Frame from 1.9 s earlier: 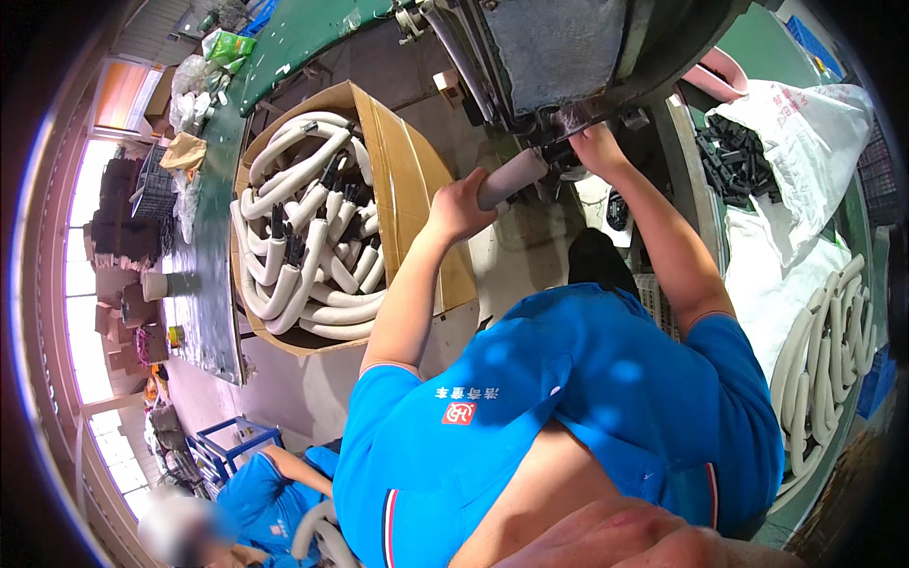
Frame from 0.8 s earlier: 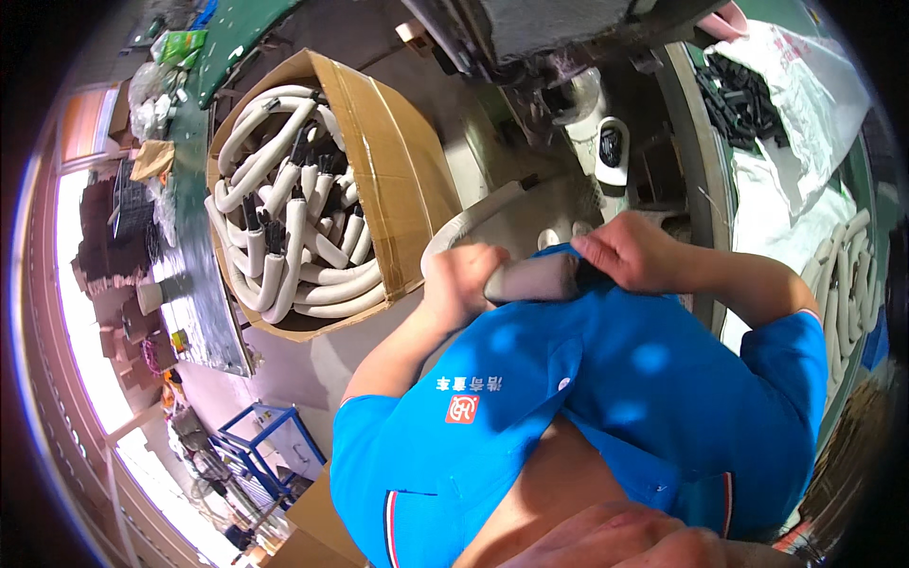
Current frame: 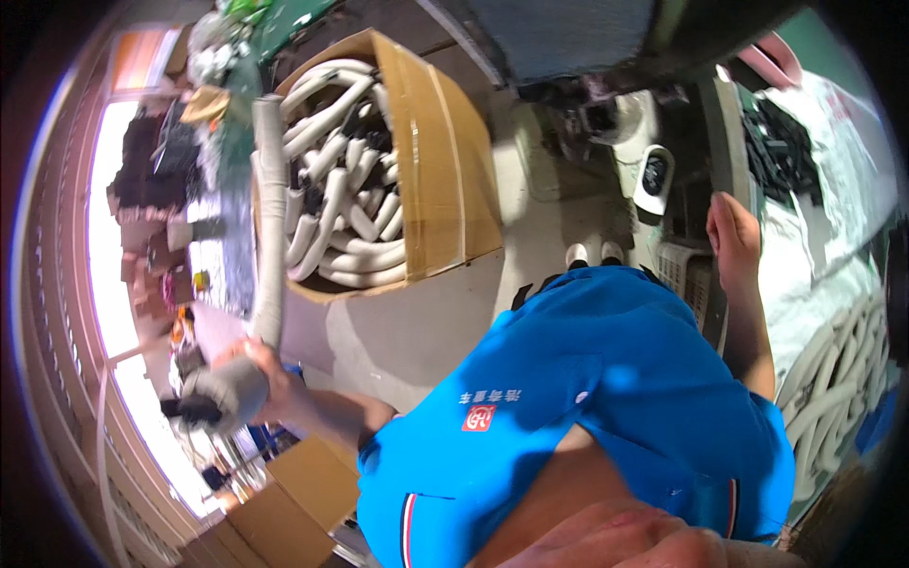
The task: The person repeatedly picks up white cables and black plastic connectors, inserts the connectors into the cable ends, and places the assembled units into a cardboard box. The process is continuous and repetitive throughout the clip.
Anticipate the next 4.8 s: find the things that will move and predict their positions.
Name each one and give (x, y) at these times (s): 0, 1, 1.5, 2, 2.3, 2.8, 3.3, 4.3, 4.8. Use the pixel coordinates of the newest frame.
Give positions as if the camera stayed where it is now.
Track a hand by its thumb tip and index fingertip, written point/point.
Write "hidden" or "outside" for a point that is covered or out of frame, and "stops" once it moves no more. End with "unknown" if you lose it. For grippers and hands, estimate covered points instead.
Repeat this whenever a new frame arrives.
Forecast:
curved white foam-covered tube: hidden (775, 392) (769, 315) (638, 246) (583, 244) (552, 233) (578, 227) (511, 166) (506, 213)
black plastic connector: hidden hidden hidden hidden hidden hidden (702, 213) (583, 125) (571, 170)
left hand: (247, 337)/(226, 342) (465, 212)/(472, 185) (575, 226)/(594, 214) (627, 223)/(632, 178) (530, 264)/(530, 229) (552, 251)/(550, 212) (584, 246)/(578, 208) (518, 182)/(503, 155) (516, 220)/(502, 204)
right hand: (720, 198)/(714, 229) (748, 397)/(754, 395) (814, 276)/(825, 286) (761, 212)/(766, 189) (775, 293)/(779, 285) (781, 173)/(783, 167) (711, 209)/(690, 195) (618, 74)/(595, 94) (596, 115)/(594, 97)

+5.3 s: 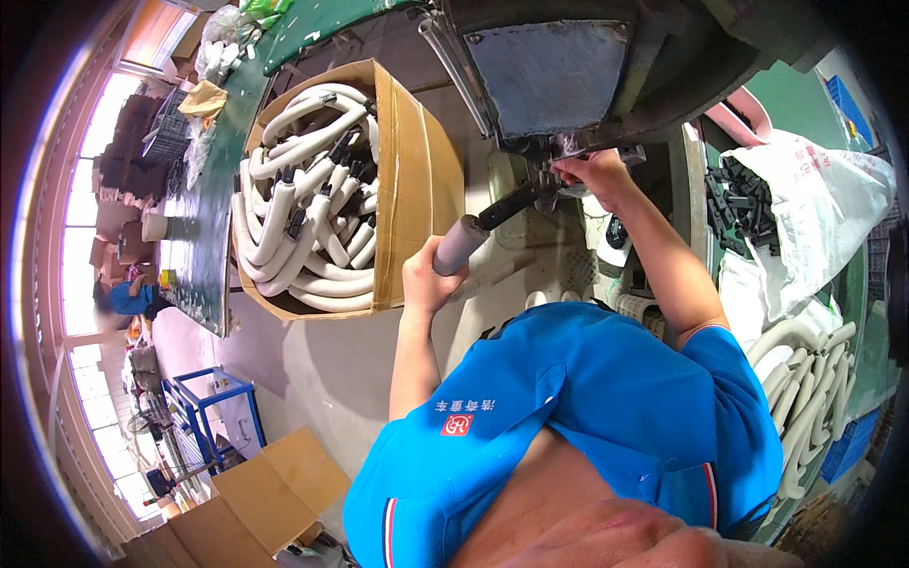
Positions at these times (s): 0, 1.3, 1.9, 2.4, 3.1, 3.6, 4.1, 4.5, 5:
curved white foam-covered tube: (454, 250) (493, 185) (500, 194) (506, 185) (502, 175) (459, 261) (512, 297) (536, 331) (530, 309)
black plastic connector: (508, 207) (552, 156) (551, 172) (563, 170) (567, 156) (518, 239) (579, 315) (589, 342) (433, 221)
left hand: (465, 262)/(450, 246) (493, 206)/(480, 181) (502, 212)/(488, 187) (501, 207)/(492, 180) (500, 202)/(492, 170) (459, 279)/(451, 265) (512, 310)/(507, 285) (531, 339)/(533, 323) (464, 264)/(452, 248)
right hand: (554, 163)/(554, 160) (570, 113)/(563, 115) (566, 129)/(570, 130) (573, 123)/(571, 120) (579, 109)/(571, 113) (550, 163)/(550, 164) (593, 240)/(590, 238) (610, 269)/(606, 268) (667, 247)/(663, 238)

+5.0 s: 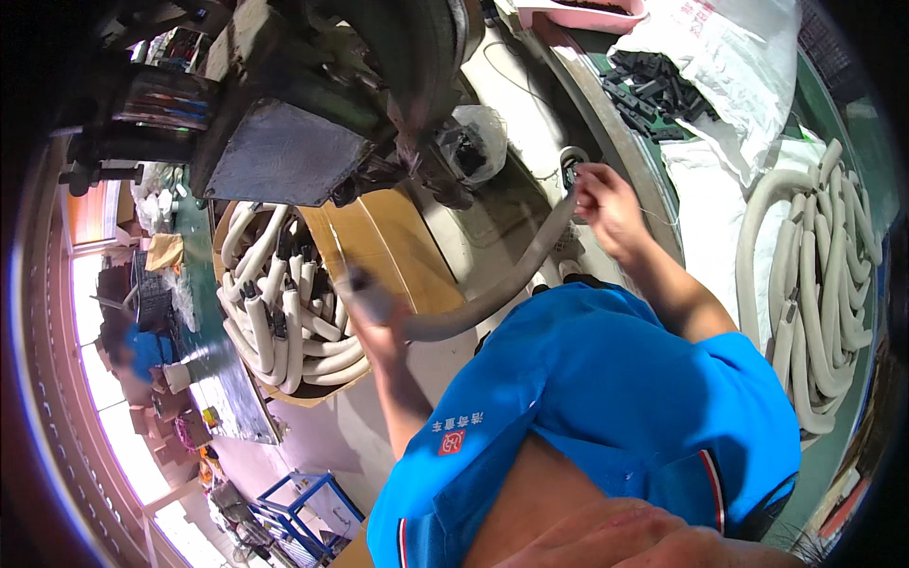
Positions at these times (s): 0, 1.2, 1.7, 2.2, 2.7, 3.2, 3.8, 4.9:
curved white foam-covered tube: (476, 310) (513, 263) (499, 263) (512, 259) (515, 264) (505, 262) (479, 263) (405, 212)
black plastic connector: (358, 278) hidden (613, 198) hidden hidden hidden hidden hidden
black plastic connector: hidden hidden hidden hidden hidden hidden (515, 195) (455, 166)
left hand: (401, 299)/(386, 291) (540, 277)/(512, 242) (533, 280)/(517, 237) (535, 271)/(512, 245) (530, 280)/(512, 254) (517, 285)/(500, 258) (487, 285)/(466, 259) (408, 237)/(398, 209)
right hand: (584, 179)/(576, 172) (548, 259)/(539, 195) (520, 278)/(521, 249) (534, 222)/(529, 213) (554, 244)/(548, 238) (662, 132)/(657, 120) (526, 159)/(515, 178) (459, 147)/(445, 134)

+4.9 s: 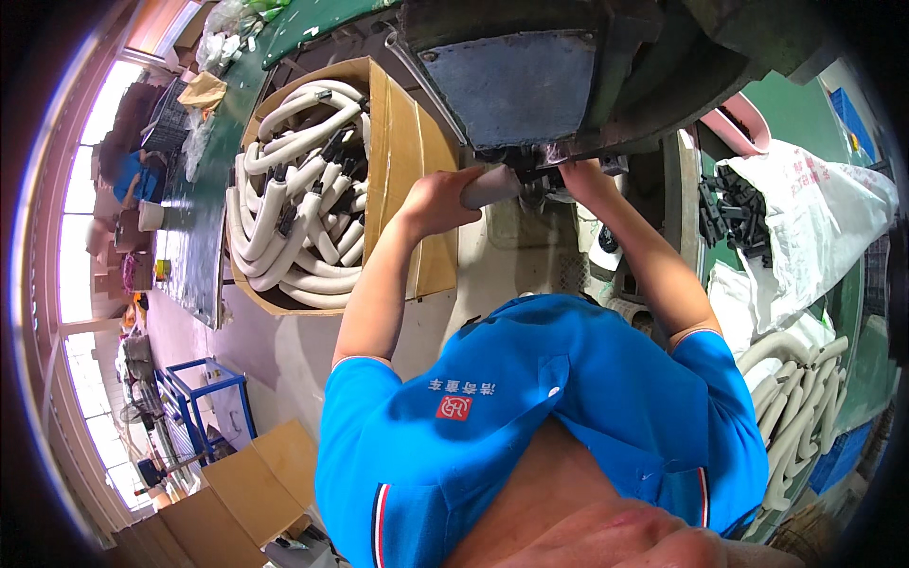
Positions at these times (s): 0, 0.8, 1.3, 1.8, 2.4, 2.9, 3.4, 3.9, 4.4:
curved white foam-covered tube: (486, 189) (493, 187) (496, 187) (429, 252) (354, 315) (188, 201) hidden hidden hidden
curved white foam-covered tube: (764, 346) (764, 346) (764, 346) (764, 346) (764, 346) (764, 346) (756, 348) (734, 377) (683, 296)
black plastic connector: hidden (475, 239) (459, 238) (448, 289) (449, 250) hidden hidden hidden hidden
black plastic connector: (544, 173) (551, 170) (553, 175) (486, 225) (322, 224) (184, 139) hidden hidden hidden
left hand: (476, 213)/(480, 181) (488, 205)/(490, 173) (486, 205)/(487, 180) (432, 269)/(429, 249) (331, 296)/(316, 279) (204, 208)/(176, 204) (447, 253)/(448, 237) (543, 312)/(560, 291) (608, 316)/(622, 261)
right hand: (558, 159)/(553, 141) (621, 259)/(620, 248) (636, 192)/(634, 179) (538, 160)/(529, 137) (617, 166)/(602, 163) (672, 238)/(667, 232) (727, 365)/(738, 361) (703, 388)/(721, 393) (655, 283)/(662, 275)

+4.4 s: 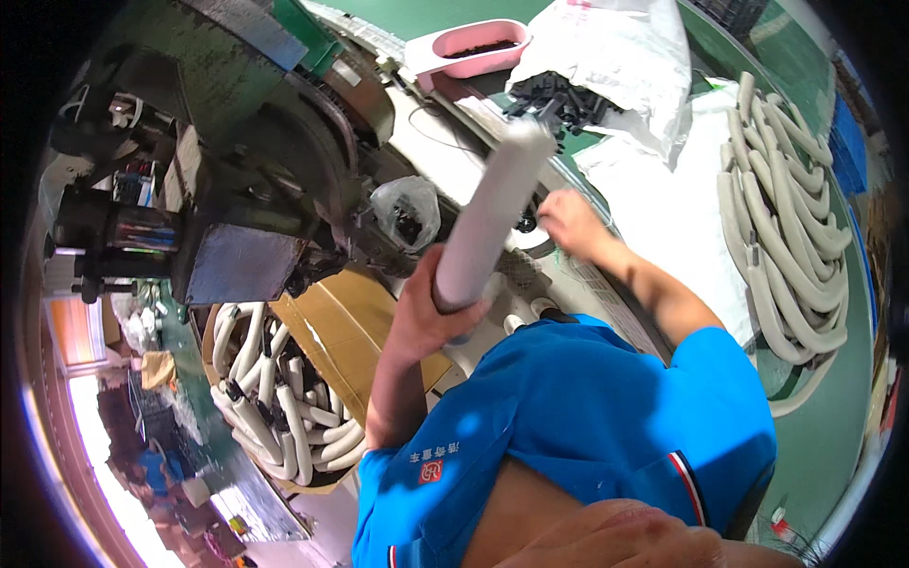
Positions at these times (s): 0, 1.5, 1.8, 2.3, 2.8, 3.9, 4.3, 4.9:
curved white foam-covered tube: (476, 241) (344, 349) (314, 332) (326, 329) (303, 373) (317, 391) (363, 376) (462, 357)
black plastic connector: hidden (404, 257) (389, 229) (398, 227) (423, 198) (374, 298) (450, 293) (519, 321)
left hand: (484, 301)/(459, 253) (401, 332)/(380, 317) (377, 311)/(354, 296) (384, 310)/(361, 292) (387, 309)/(365, 292) (374, 367)/(361, 360) (416, 364)/(398, 348) (478, 366)/(465, 347)
right hand: (547, 225)/(547, 214) (390, 232)/(400, 246) (379, 217)/(378, 206) (386, 202)/(398, 213) (420, 215)/(411, 208) (374, 240)/(377, 237) (397, 237)/(400, 265) (456, 284)/(476, 312)

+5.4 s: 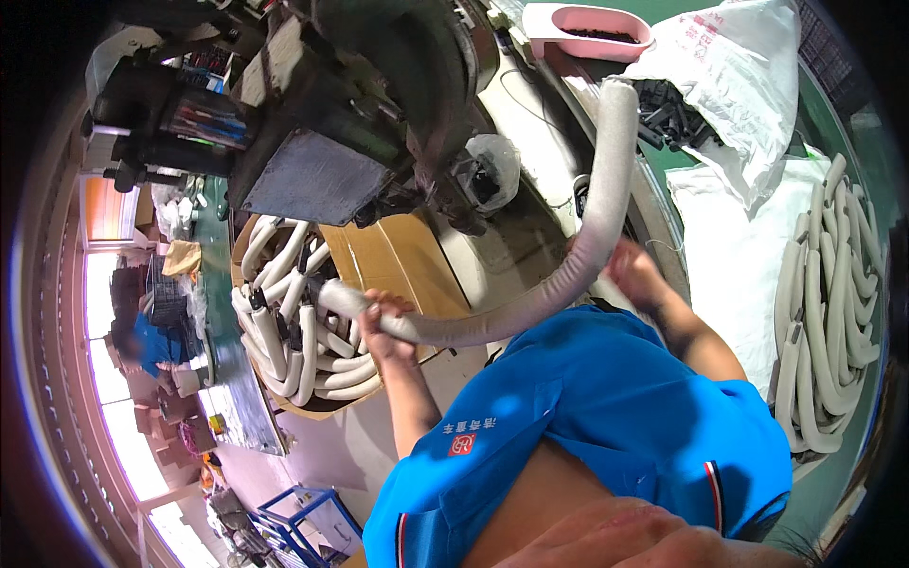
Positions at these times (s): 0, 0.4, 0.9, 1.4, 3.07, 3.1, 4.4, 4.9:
curved white foam-covered tube: (547, 298) (560, 276) (558, 271) (547, 284) (527, 301) (523, 295) (514, 308) (500, 314)
black plastic connector: (313, 287) (409, 252) (603, 198) (604, 189) (586, 183) (585, 181) hidden hidden
black plastic connector: hidden hidden hidden hidden hidden hidden (548, 238) (532, 248)
left hand: (380, 303)/(380, 296) (533, 262)/(493, 183) (590, 260)/(536, 207) (563, 288)/(509, 235) (550, 316)/(524, 251) (545, 309)/(518, 249) (527, 319)/(505, 283) (510, 326)/(492, 290)
right hand: (610, 262)/(589, 237) (543, 346)/(535, 322) (536, 351)/(531, 313) (540, 350)/(530, 310) (539, 282)/(542, 270) (540, 274)/(541, 265) (563, 203)/(554, 213) (542, 217)/(537, 226)

